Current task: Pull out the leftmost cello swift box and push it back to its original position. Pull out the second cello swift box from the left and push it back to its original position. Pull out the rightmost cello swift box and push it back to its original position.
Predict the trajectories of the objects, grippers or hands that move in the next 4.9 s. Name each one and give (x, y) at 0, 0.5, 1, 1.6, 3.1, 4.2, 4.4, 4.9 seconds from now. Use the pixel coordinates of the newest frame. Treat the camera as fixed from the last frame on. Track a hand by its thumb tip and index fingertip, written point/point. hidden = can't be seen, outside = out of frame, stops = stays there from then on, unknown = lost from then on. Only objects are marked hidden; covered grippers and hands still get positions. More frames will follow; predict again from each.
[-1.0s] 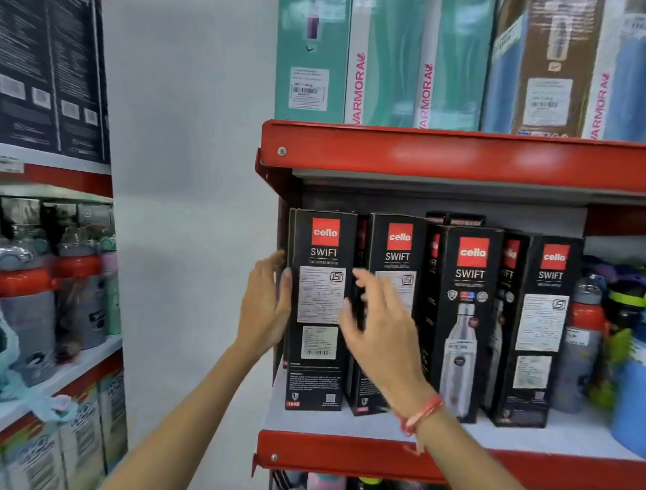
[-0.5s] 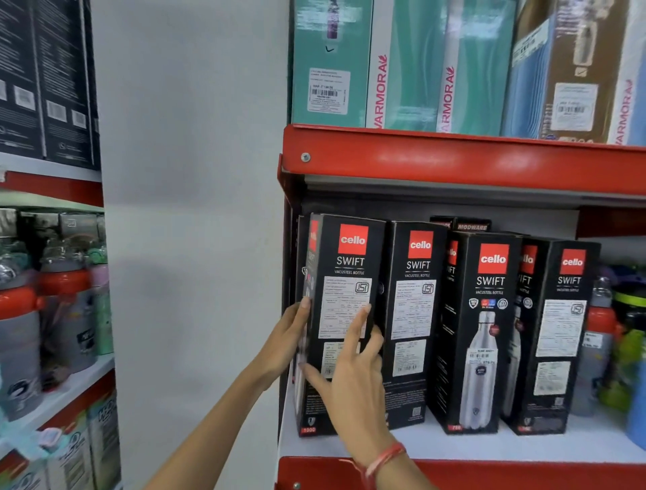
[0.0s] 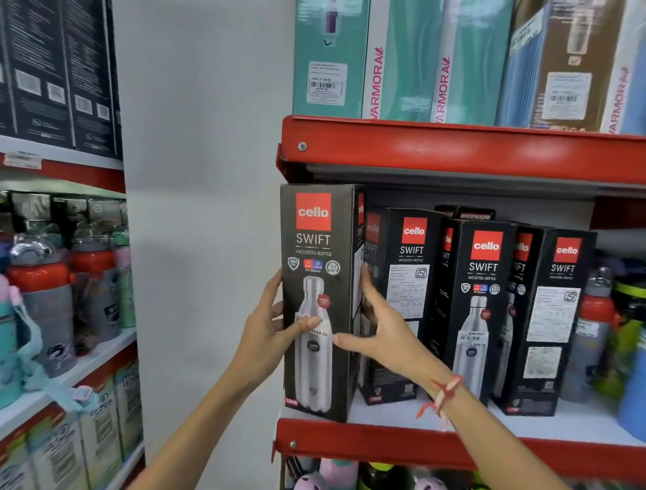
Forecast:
large black Cello Swift box: (321, 301) (334, 313) (344, 313) stops
large black Cello Swift box: (401, 305) (401, 305) (407, 305) (436, 311) (422, 318) stops
small black Cello Swift box: (545, 321) (545, 321) (545, 321) (545, 321) (546, 323) (565, 325) (552, 324) (556, 326)
left hand: (315, 320)/(294, 267) (341, 329)/(302, 280) (344, 327)/(311, 282) (402, 313)/(394, 279) (438, 327)/(454, 290) (595, 352)/(532, 287) (571, 347)/(515, 295) (543, 342)/(512, 300)
right hand: (329, 339)/(360, 259) (343, 339)/(363, 274) (373, 312)/(431, 283) (411, 324)/(480, 268) (520, 295)/(544, 277) (599, 325)/(595, 270) (580, 320)/(581, 272) (580, 323)/(592, 278)

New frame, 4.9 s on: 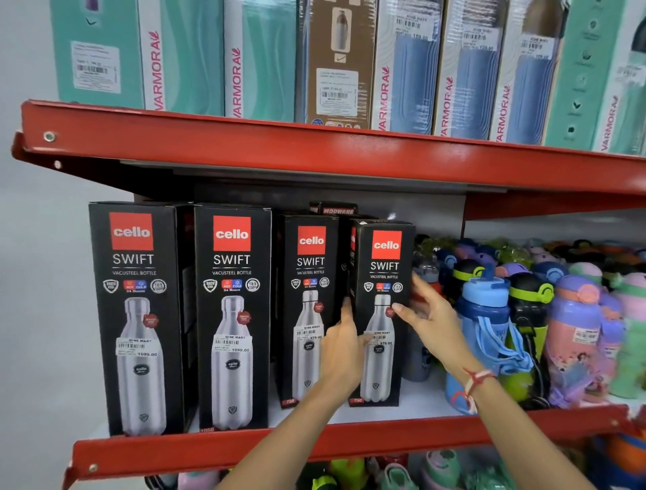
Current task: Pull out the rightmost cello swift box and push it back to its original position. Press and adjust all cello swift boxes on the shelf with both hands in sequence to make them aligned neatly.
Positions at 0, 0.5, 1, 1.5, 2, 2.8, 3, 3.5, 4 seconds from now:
small black Cello Swift box: (308, 310) (308, 310) (308, 310) (308, 310) (308, 310) (308, 310) (310, 310) (310, 324) (310, 326)
left hand: (367, 330)/(346, 291) (191, 330)/(203, 320) (69, 377)/(87, 332) (76, 393)/(79, 355) (198, 393)/(188, 352) (282, 398)/(284, 362) (299, 366)/(275, 345) (274, 385)/(279, 362) (330, 377)/(335, 359)
right hand: (394, 309)/(407, 267) (246, 320)/(235, 311) (108, 383)/(166, 333) (159, 390)/(179, 344) (229, 384)/(262, 335) (318, 359)/(330, 338) (323, 349)/(336, 331) (330, 383)/(338, 348) (398, 359)/(386, 344)

